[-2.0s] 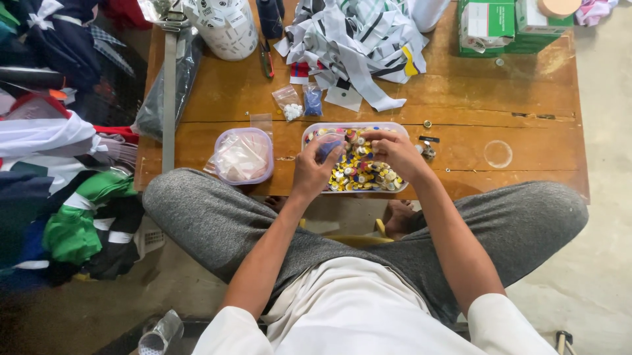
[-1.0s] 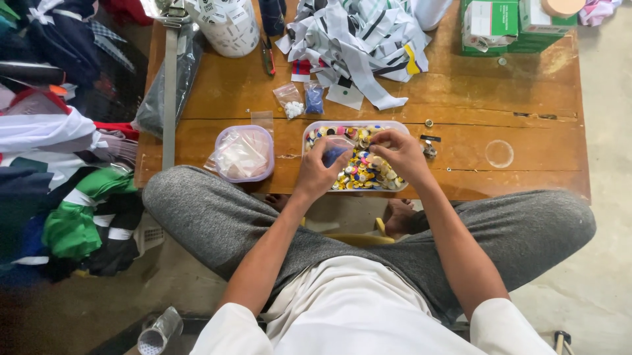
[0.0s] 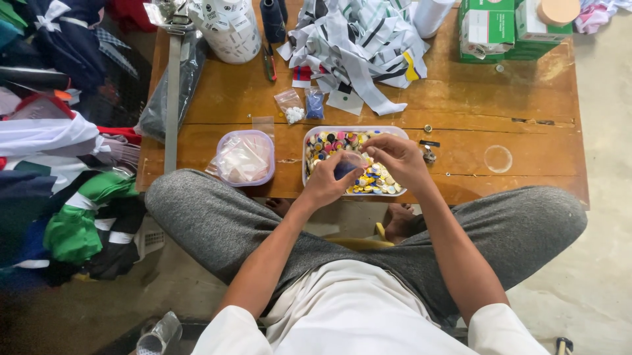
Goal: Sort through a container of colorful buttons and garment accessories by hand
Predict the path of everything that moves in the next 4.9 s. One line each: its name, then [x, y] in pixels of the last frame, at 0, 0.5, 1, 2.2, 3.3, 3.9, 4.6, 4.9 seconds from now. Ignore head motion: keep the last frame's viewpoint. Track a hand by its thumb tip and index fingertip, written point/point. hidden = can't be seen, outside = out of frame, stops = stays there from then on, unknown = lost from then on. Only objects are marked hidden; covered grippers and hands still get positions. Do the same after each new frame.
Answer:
small clear zip bag of blue buttons: [349, 166] [346, 154] [337, 150] [338, 156] [340, 159] [339, 159] [347, 166] [347, 164]
left hand: [367, 170]/[360, 163] [356, 165]/[343, 160] [352, 162]/[341, 148] [353, 159]/[341, 150] [354, 154]/[346, 154] [354, 156]/[347, 157] [365, 167]/[360, 163] [365, 169]/[360, 156]
right hand: [366, 151]/[364, 143] [358, 185]/[355, 166] [361, 166]/[359, 157] [364, 152]/[363, 148] [372, 156]/[363, 151] [373, 158]/[373, 151] [361, 156]/[361, 151] [369, 145]/[367, 143]

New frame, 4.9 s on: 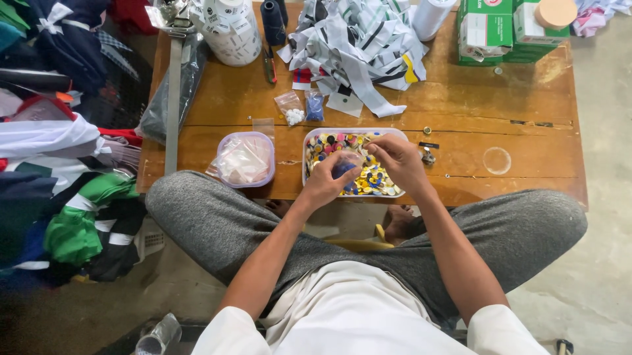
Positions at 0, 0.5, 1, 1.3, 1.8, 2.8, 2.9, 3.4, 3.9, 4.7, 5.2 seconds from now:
left hand: [364, 170]/[359, 157] [353, 170]/[349, 154] [359, 170]/[350, 160] [356, 165]/[353, 155] [354, 162]/[348, 152] [355, 161]/[348, 154] [355, 161]/[348, 154] [354, 161]/[348, 154] [354, 159]/[350, 156] [360, 171]/[355, 160] [357, 169]/[352, 153]
right hand: [367, 146]/[365, 145] [363, 177]/[360, 160] [369, 173]/[366, 166] [370, 173]/[366, 164] [368, 160]/[367, 152] [378, 142]/[371, 138] [380, 140]/[371, 136] [377, 157]/[367, 143] [374, 155]/[361, 145] [365, 151]/[363, 142] [359, 176]/[356, 157]

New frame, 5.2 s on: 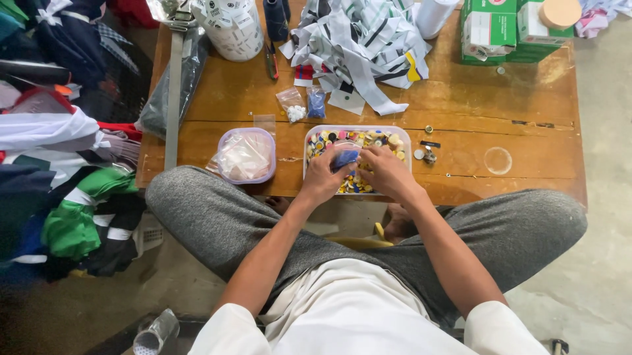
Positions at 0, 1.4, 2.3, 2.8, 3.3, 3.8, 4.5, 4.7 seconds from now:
left hand: [359, 166]/[354, 150] [352, 154]/[349, 155] stops
right hand: [361, 174]/[358, 155] [370, 151]/[364, 143] [386, 147]/[375, 130] [388, 154]/[388, 154] [384, 161]/[383, 164] [378, 168]/[375, 160] [377, 155]/[372, 144] [373, 158]/[369, 151]

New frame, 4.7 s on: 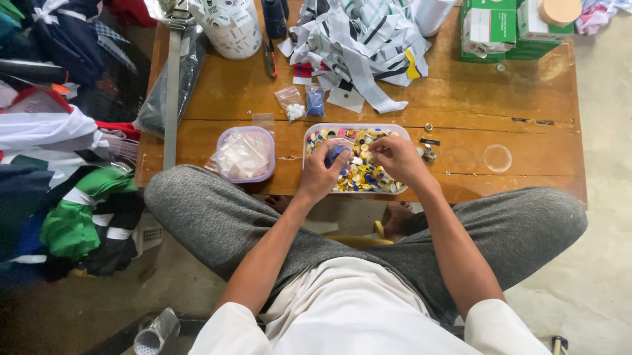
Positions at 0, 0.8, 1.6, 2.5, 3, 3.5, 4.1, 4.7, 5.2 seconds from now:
small clear zip bag of blue buttons: [338, 152] [338, 151] [339, 153] [349, 165] [350, 154] [347, 155] [337, 156] stops
left hand: [349, 153]/[348, 147] [349, 151]/[348, 148] [353, 154]/[349, 149] [366, 166]/[359, 162] [365, 166]/[356, 146] [359, 167]/[348, 147] [352, 160]/[345, 150] [349, 160]/[341, 160] [346, 157]/[342, 147]
right hand: [373, 157]/[369, 149] [378, 139]/[376, 134] [375, 158]/[376, 151] [363, 158]/[364, 149] [366, 165]/[365, 147] [365, 167]/[361, 155] [371, 154]/[366, 146] [375, 153]/[371, 144] [376, 153]/[373, 143]

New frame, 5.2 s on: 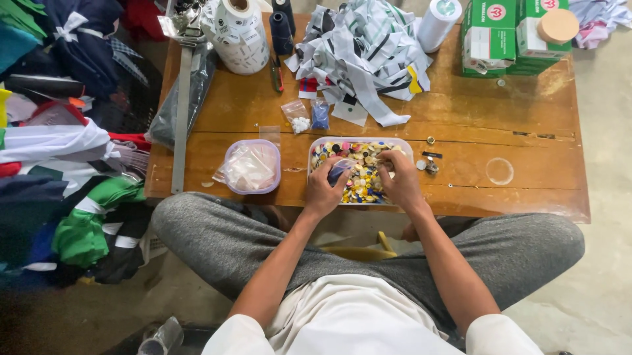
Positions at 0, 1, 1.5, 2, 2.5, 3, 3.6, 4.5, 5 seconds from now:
left hand: [351, 170]/[346, 161] [352, 174]/[344, 165] [358, 174]/[345, 173] [357, 174]/[345, 172] [355, 171]/[344, 173] [353, 170]/[345, 167] [346, 165]/[343, 159] [356, 171]/[348, 163] [368, 180]/[359, 177]
right hand: [379, 166]/[377, 156] [378, 169]/[379, 160] [379, 164]/[374, 158] [381, 160]/[378, 151] [383, 162]/[380, 148] [381, 163]/[373, 156] [375, 173]/[372, 170] [371, 174]/[372, 166] [362, 167]/[361, 162]

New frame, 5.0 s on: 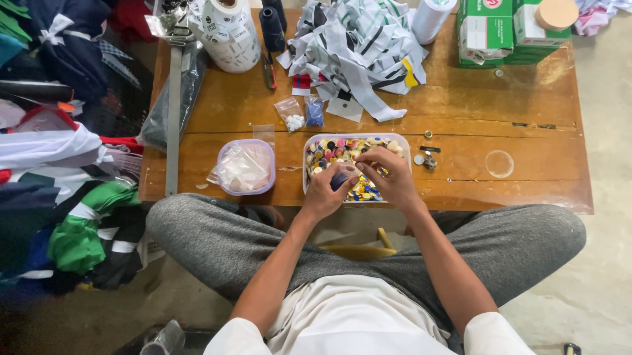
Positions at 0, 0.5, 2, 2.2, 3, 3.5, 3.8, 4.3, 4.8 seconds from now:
left hand: [363, 178]/[354, 175] [362, 183]/[353, 172] [353, 180]/[346, 161] [350, 181]/[342, 157] [352, 181]/[343, 165] [354, 182]/[346, 168] [351, 179]/[344, 171] [355, 177]/[347, 170] [351, 176]/[342, 171]
right hand: [356, 165]/[355, 159] [365, 160]/[361, 155] [366, 173]/[363, 165] [366, 172]/[364, 165] [365, 173]/[363, 167] [366, 171]/[364, 166] [366, 171]/[365, 166] [367, 168]/[367, 163] [378, 161]/[377, 154]

